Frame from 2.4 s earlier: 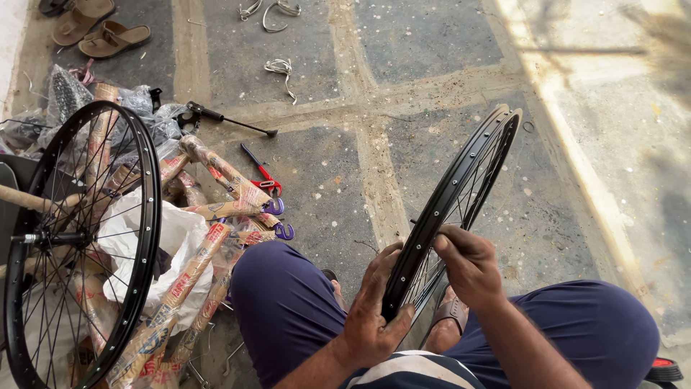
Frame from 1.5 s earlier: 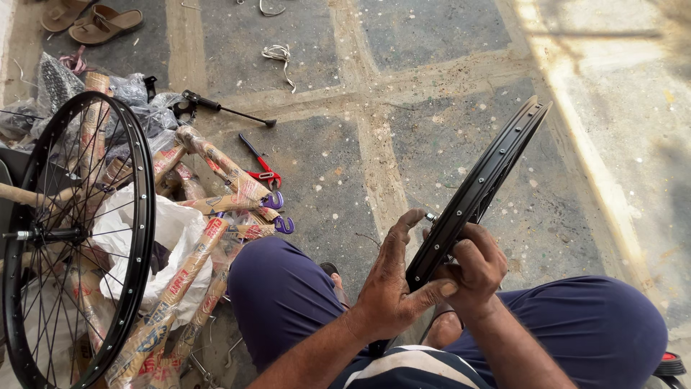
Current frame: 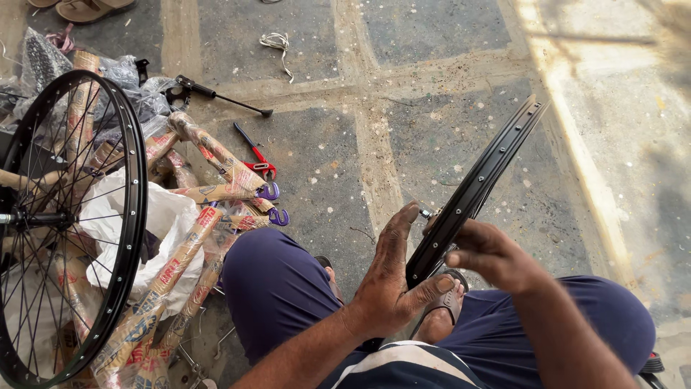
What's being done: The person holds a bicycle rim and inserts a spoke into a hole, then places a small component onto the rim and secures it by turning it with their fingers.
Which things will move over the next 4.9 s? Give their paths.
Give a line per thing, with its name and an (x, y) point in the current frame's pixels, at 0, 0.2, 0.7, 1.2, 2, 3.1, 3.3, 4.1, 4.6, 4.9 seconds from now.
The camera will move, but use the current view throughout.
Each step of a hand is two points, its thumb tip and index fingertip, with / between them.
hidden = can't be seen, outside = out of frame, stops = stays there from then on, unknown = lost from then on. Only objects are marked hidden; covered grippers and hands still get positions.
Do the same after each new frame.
left hand: (448, 286)/(412, 208) (447, 285)/(410, 206) (448, 285)/(412, 206) (450, 287)/(411, 207) (451, 287)/(412, 211) (451, 285)/(413, 210) (454, 293)/(416, 213) (450, 287)/(415, 212) (477, 219)/(456, 146) (428, 269)/(428, 195)
right hand: (442, 261)/(421, 237) (432, 247)/(452, 222) (422, 244)/(418, 226) (430, 244)/(457, 243) (435, 251)/(455, 248) (443, 273)/(436, 227) (431, 249)/(466, 244) (426, 254)/(459, 246) (444, 242)/(434, 228) (446, 245)/(447, 232)

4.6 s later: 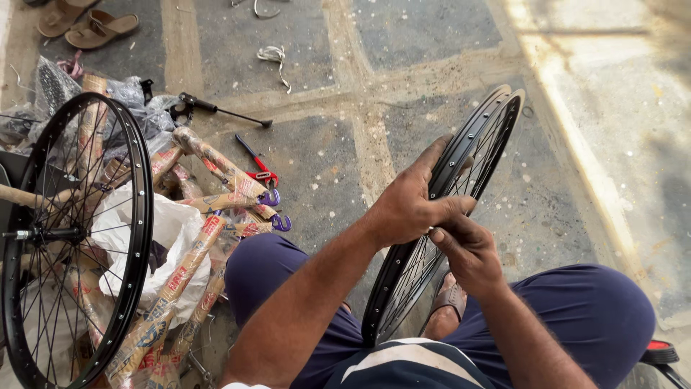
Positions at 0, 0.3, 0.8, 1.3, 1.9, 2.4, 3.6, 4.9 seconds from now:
black spoked bicycle wheel with sprocket: (443, 216) (445, 213) (447, 214) (461, 215) (461, 216) (456, 215) (477, 218) (459, 217)
small silver spoke wrench: hidden (440, 224) hidden hidden hidden (463, 247) hidden (469, 250)
left hand: (469, 212)/(446, 143) (425, 264)/(421, 192) (436, 276)/(405, 202) (453, 289)/(419, 207) (455, 284)/(416, 202) (454, 279)/(420, 203) (465, 292)/(430, 207) (450, 280)/(413, 204)
right hand: (443, 239)/(432, 225) (444, 241)/(444, 228) (414, 244)/(440, 234) (451, 265)/(424, 240) (425, 227)/(437, 212) (431, 226)/(458, 230) (436, 230)/(448, 217) (429, 248)/(460, 229)

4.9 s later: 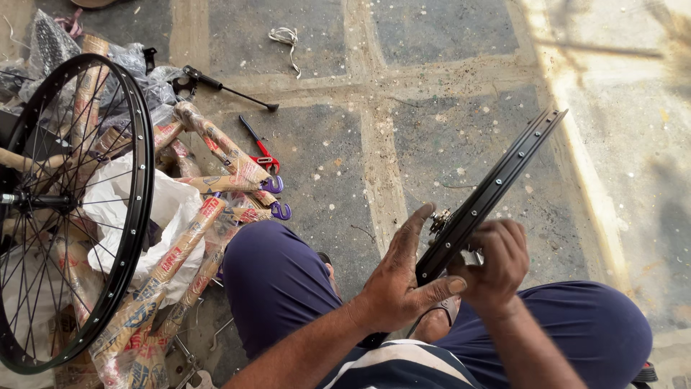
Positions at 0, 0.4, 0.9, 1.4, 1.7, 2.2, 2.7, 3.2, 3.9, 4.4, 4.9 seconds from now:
black spoked bicycle wheel with sprocket: (469, 224) (459, 220) (467, 223) (460, 221) (463, 223) (461, 224) (468, 223) (465, 222) (470, 225) (466, 224) (447, 226)
small silver spoke wrench: (475, 257) hidden hidden hidden hidden hidden hidden hidden hidden (464, 253) (446, 236)
left hand: (455, 286)/(422, 206) (451, 281)/(416, 204) (454, 288)/(420, 206) (452, 279)/(417, 204) (453, 285)/(419, 206) (453, 284)/(420, 206) (455, 293)/(423, 208) (451, 289)/(419, 205) (455, 290)/(423, 208) (453, 291)/(423, 211) (436, 242)/(455, 173)
right hand: (434, 251)/(467, 236) (449, 244)/(445, 229) (425, 240)/(458, 247) (456, 247)/(440, 212) (427, 243)/(460, 234) (446, 266)/(436, 219) (442, 281)/(433, 227) (452, 266)/(445, 217) (460, 252)/(442, 219) (438, 240)/(460, 241) (454, 248)/(449, 235)

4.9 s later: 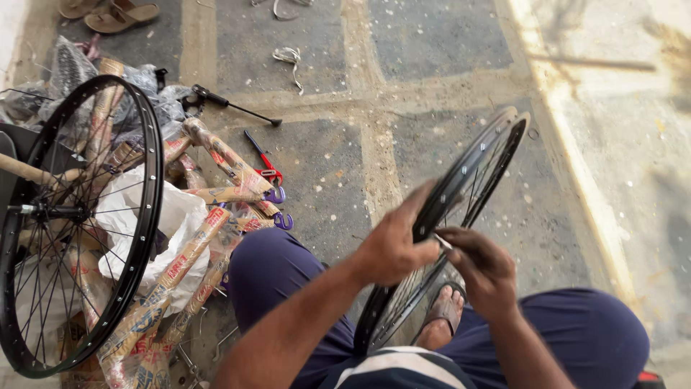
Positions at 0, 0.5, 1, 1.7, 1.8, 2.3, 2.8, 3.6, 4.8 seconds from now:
black spoked bicycle wheel with sprocket: (443, 232) (446, 227) (451, 229) (450, 226) (458, 226) (473, 231) (474, 235) (464, 233) (456, 228)
left hand: (431, 247)/(448, 180) (435, 293)/(410, 213) (437, 294)/(408, 215) (443, 293)/(407, 214) (445, 299)/(408, 216) (457, 311)/(425, 220) (459, 314)/(428, 225) (444, 304)/(411, 220) (437, 294)/(407, 218)
right hand: (451, 254)/(446, 242) (443, 250)/(430, 232) (439, 264)/(442, 254) (423, 241)/(448, 243) (428, 240)/(452, 253) (471, 279)/(443, 253) (433, 274)/(428, 256) (453, 276)/(428, 253) (422, 272)/(432, 239)

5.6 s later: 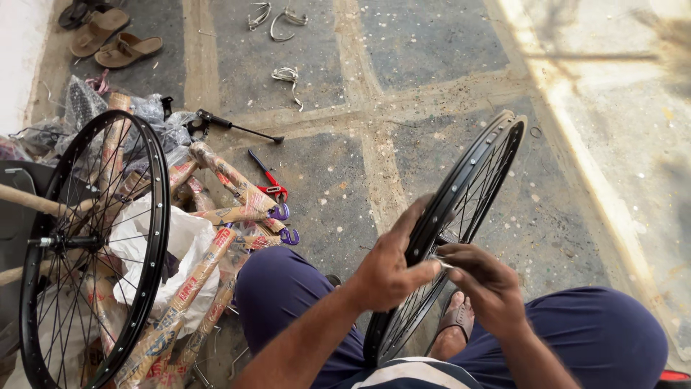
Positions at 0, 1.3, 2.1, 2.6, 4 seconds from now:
black spoked bicycle wheel with sprocket: (445, 238) (454, 235) (469, 233) (462, 235) (452, 231)
left hand: (436, 266)/(436, 194) (448, 304)/(409, 224) (455, 306)/(418, 225) (456, 311)/(418, 228) (443, 297)/(414, 221)
right hand: (450, 267)/(443, 255) (432, 277)/(421, 254) (469, 285)/(441, 257) (428, 254)/(429, 232) (455, 245)/(437, 228)

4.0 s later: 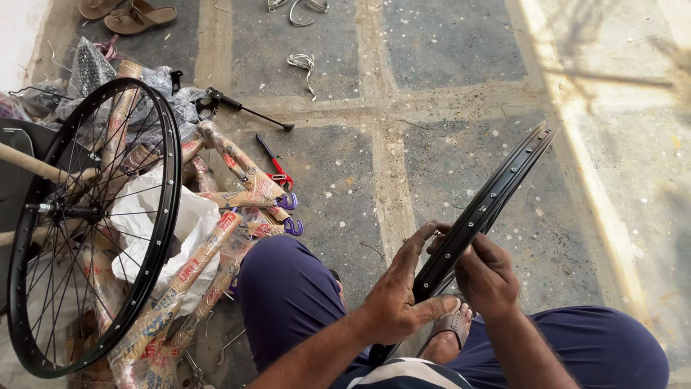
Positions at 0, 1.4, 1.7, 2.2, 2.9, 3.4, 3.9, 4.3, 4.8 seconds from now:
black spoked bicycle wheel with sprocket: (464, 238) (476, 245) (469, 250) (483, 246) (468, 212) (456, 249) (457, 258) (460, 260) (473, 257)
small silver spoke wrench: hidden (472, 275) (504, 280) (566, 290) (682, 309) (478, 244) (454, 247) (461, 262) hidden
left hand: (451, 303)/(427, 224) (466, 315)/(437, 232) (465, 317)/(437, 236) (457, 311)/(428, 247) (442, 152)/(467, 124) (429, 273)/(441, 222) (426, 294)/(412, 225) (441, 314)/(417, 234) (446, 326)/(427, 245)
right hand: (465, 252)/(448, 233) (471, 283)/(470, 266) (475, 256)/(474, 240) (465, 230)/(480, 226) (667, 311)/(666, 305) (473, 263)/(483, 248) (448, 244)/(446, 230) (451, 254)/(469, 249) (452, 256)/(465, 238)

